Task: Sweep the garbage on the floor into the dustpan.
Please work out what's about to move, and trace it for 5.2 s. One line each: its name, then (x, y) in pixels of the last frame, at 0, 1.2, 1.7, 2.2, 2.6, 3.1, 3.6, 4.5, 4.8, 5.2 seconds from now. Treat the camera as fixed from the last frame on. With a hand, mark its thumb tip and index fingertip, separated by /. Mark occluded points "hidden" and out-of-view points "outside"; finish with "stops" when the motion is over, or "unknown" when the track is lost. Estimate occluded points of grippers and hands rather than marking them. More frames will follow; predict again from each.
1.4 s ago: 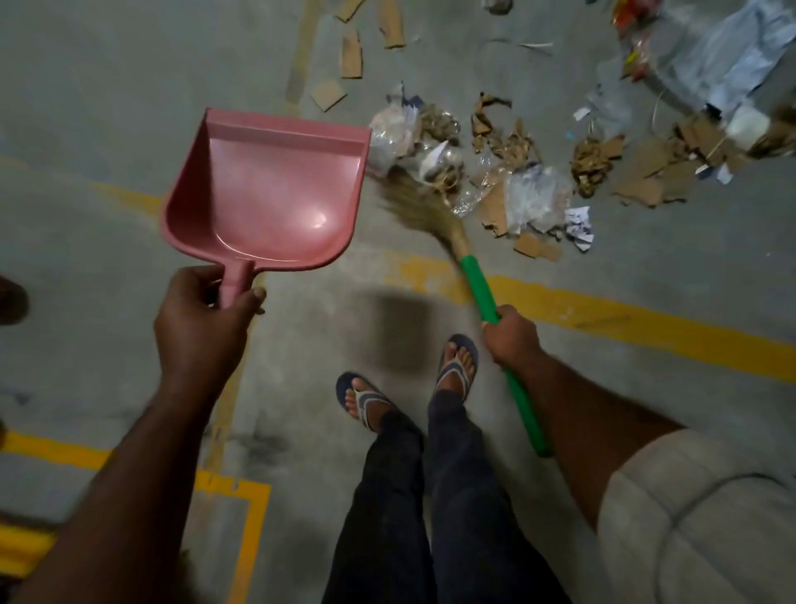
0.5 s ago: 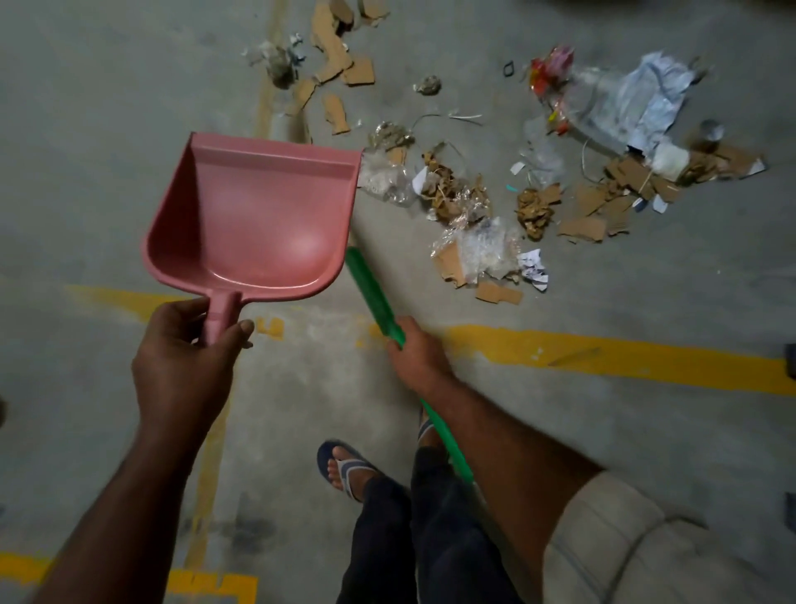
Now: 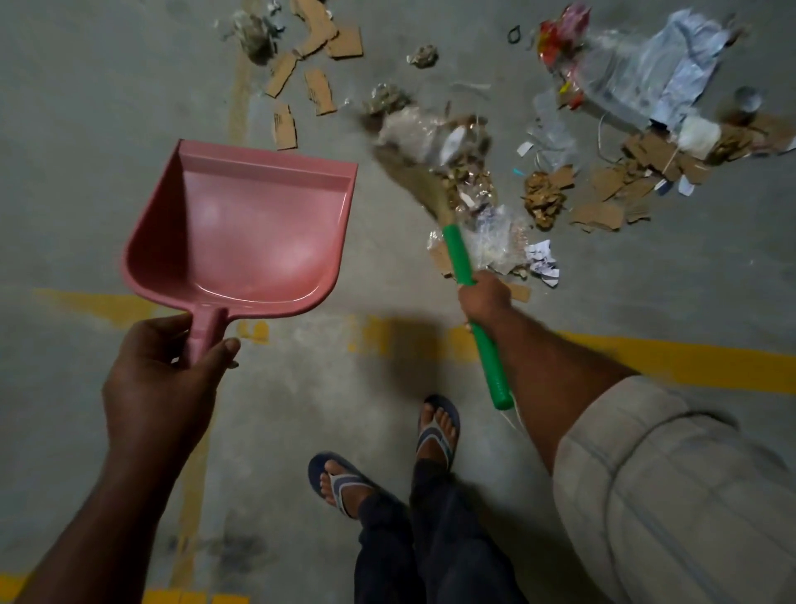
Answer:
pink dustpan: (243, 233) (75, 92) (49, 77) outside outside outside outside outside outside outside
grass broom with green handle: (454, 242) (228, 211) (246, 174) (285, 79) (123, 20) (258, 42) (374, 29) (379, 107) (440, 88) outside
left hand: (239, 339)/(196, 316) (80, 201)/(60, 196) (20, 160)/outside outside outside outside outside outside outside outside
right hand: (462, 290)/(468, 285) (306, 266)/(303, 251) (265, 222)/(281, 214) (271, 161)/(293, 155) (119, 64)/(137, 62) (237, 87)/(254, 102) (333, 84)/(356, 92) (342, 152)/(360, 158) (387, 145)/(407, 154) (298, 71)/(327, 70)

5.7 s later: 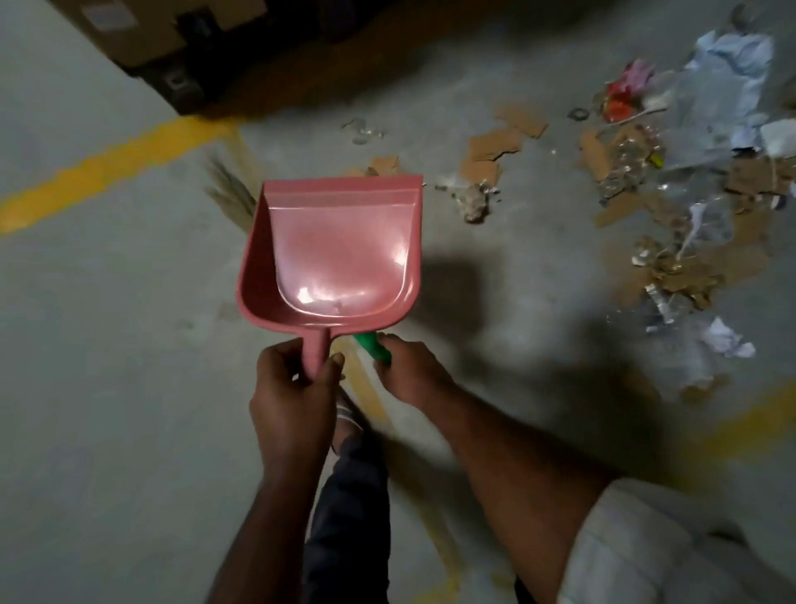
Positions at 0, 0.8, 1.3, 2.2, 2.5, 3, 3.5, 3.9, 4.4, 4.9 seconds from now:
pink dustpan: (332, 258) (324, 238) (288, 232) (335, 224) (366, 226) (495, 201) (631, 184) (709, 195) outside outside
grass broom with green handle: (364, 339) (462, 241) (361, 211) (498, 195) (449, 264) (618, 297) (575, 328) (697, 316) (757, 411) (654, 467)
pile of cardboard, paper and plastic scraps: (690, 205) (690, 205) (690, 205) (690, 205) (690, 205) (745, 204) outside outside (555, 219) (555, 219)
left hand: (335, 354)/(310, 350) (335, 306)/(318, 305) (315, 301)/(292, 302) (349, 302)/(329, 295) (368, 312)/(343, 301) (461, 299)/(441, 278) (570, 293)/(554, 267) (635, 295)/(621, 260) (719, 242)/(730, 212) (687, 218)/(699, 192)
right hand: (376, 361)/(378, 339) (434, 313)/(453, 307) (386, 269)/(392, 253) (490, 280)/(496, 272) (454, 340)/(461, 328) (607, 368)/(612, 363) (588, 423)/(589, 408) (686, 408)/(694, 390) (677, 517)/(699, 508) (593, 488)/(594, 493)

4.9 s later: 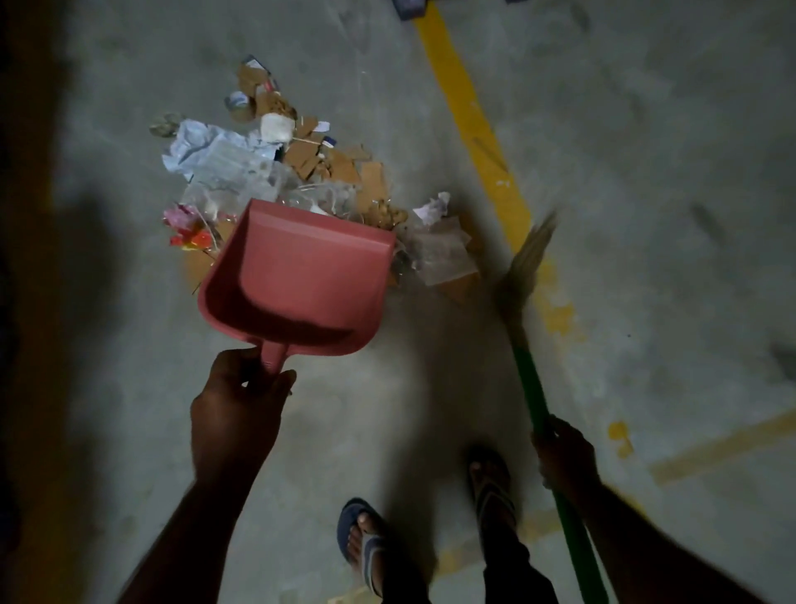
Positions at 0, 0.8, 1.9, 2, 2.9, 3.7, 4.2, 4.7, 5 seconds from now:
pink dustpan: (300, 280) (245, 283) outside outside outside outside outside outside outside
grass broom with green handle: (524, 359) (401, 267) outside outside outside outside outside outside outside
left hand: (288, 373)/(266, 360) (251, 392)/(221, 382) (218, 34)/outside outside outside outside outside outside outside
right hand: (537, 429)/(542, 418) (451, 365)/(458, 336) outside outside outside outside outside outside outside

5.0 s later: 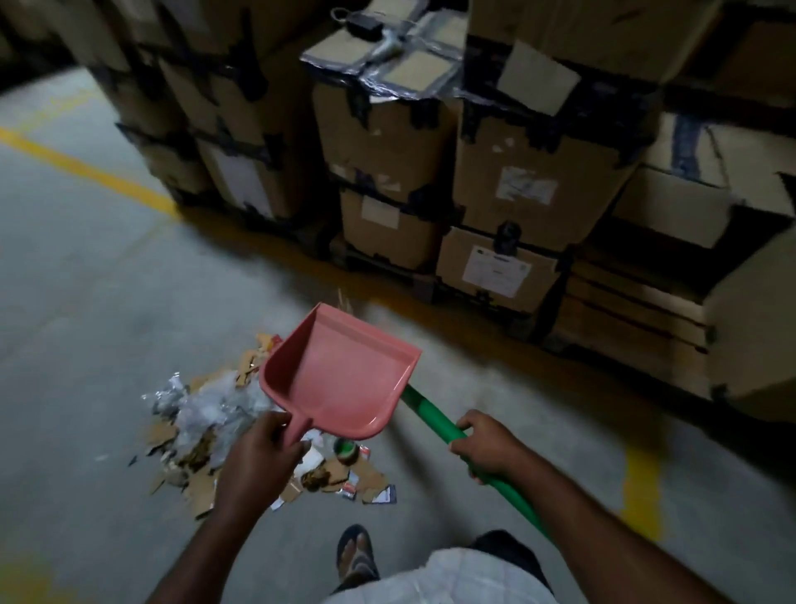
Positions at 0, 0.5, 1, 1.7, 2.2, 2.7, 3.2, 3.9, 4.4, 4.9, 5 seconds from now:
pink dustpan: (341, 372) (320, 477) (348, 553) (326, 573) (323, 561) (324, 567) (323, 566) outside (340, 575) outside outside
grass broom with green handle: (414, 399) (396, 419) (374, 412) (377, 429) (378, 446) (400, 464) (392, 485) (426, 465) (407, 497) (437, 485) (446, 490)
white square block: (310, 460) (310, 460) (310, 460) (310, 460) (310, 460) (310, 547) (310, 544) outside (327, 568) (333, 602) outside
crumpled brown paper wad: (316, 478) (316, 478) (316, 478) (316, 478) (316, 478) (343, 532) (351, 523) (361, 587) (351, 557) (364, 596) (364, 603)
left hand: (307, 445)/(296, 425) (334, 561)/(310, 556) outside outside outside outside outside outside outside outside outside
right hand: (453, 444)/(458, 430) (468, 428)/(455, 410) (426, 390)/(408, 391) (437, 418)/(420, 406) (433, 436)/(425, 428) (449, 458)/(445, 441) (436, 474)/(435, 460) (465, 471)/(476, 457) (454, 490)/(454, 476) (479, 500)/(488, 485) (492, 506)/(496, 491)

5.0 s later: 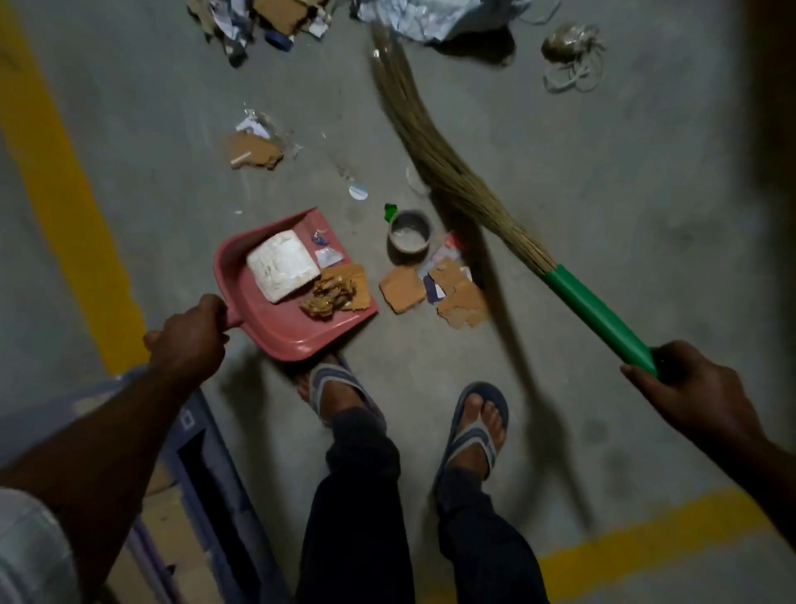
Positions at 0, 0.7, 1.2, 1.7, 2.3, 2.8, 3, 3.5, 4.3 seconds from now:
pink dustpan: (292, 288) (324, 297) (329, 286) (324, 300) (321, 328) (354, 303) (346, 268) (316, 128) hidden
grass broom with green handle: (560, 280) (479, 365) (502, 306) (453, 355) (541, 355) (466, 349) (491, 307) outside hidden
white square block: (282, 265) (317, 277) (310, 268) (306, 289) (300, 320) (328, 286) (309, 253) (230, 112) hidden
tape roll: (409, 233) (359, 262) (348, 247) (333, 264) (324, 298) (358, 264) (345, 230) (341, 120) outside
crumpled brown paper wad: (328, 296) (350, 295) (354, 289) (350, 302) (341, 339) (356, 313) (347, 288) (341, 223) outside
left hand: (216, 336)/(217, 321) (271, 356)/(266, 339) (272, 354)/(263, 336) (276, 361)/(269, 344) (263, 389)/(258, 373) (307, 363)/(301, 349) (295, 351)/(282, 334) (142, 364)/(92, 303) unknown
right hand: (623, 368)/(647, 358) (539, 459)/(558, 450) (540, 400)/(558, 399) (506, 431)/(527, 427) (564, 449)/(584, 451) (506, 447)/(523, 442) (526, 425)/(546, 418) outside unknown

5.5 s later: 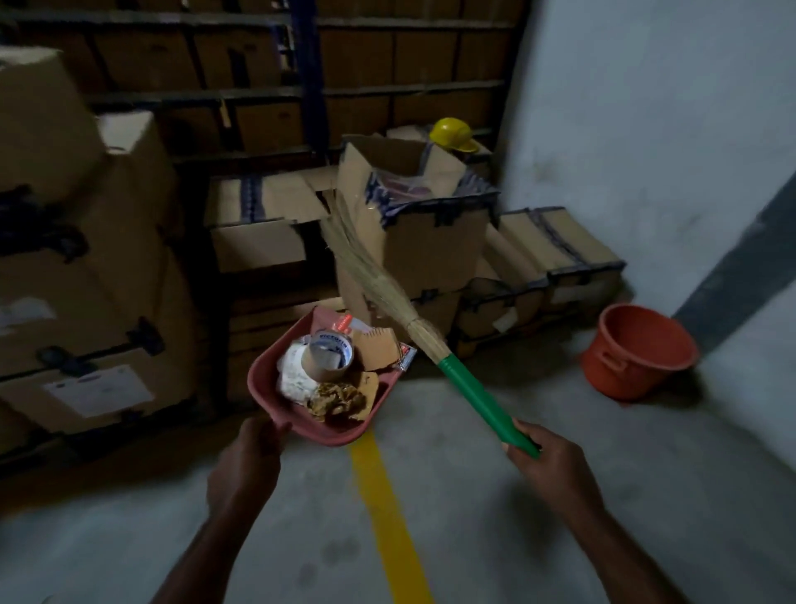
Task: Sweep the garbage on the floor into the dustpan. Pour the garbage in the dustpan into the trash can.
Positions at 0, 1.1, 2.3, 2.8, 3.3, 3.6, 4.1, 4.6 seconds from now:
pink dustpan: (326, 377) (602, 321) (664, 301) (670, 300) (676, 299) (681, 318) (653, 365) (611, 544)
grass broom with green handle: (453, 369) (685, 362) (722, 315) (723, 319) (742, 310) (750, 317) (689, 335) (606, 473)
white square block: (296, 372) (535, 353) (579, 367) (609, 372) (609, 372) (609, 372) (609, 372) hidden
tape roll: (328, 356) (611, 311) (669, 297) hidden hidden hidden hidden hidden
crumpled brown paper wad: (335, 401) (600, 334) (671, 309) hidden hidden hidden hidden hidden
left hand: (285, 426)/(269, 431) (561, 326)/(557, 321) (650, 309)/(649, 308) unknown
right hand: (505, 452)/(514, 423) (694, 430)/(704, 423) (760, 332)/(755, 335) (764, 334)/(761, 341) (787, 334)/(780, 333) outside (746, 345)/(724, 340) (658, 451)/(626, 439)

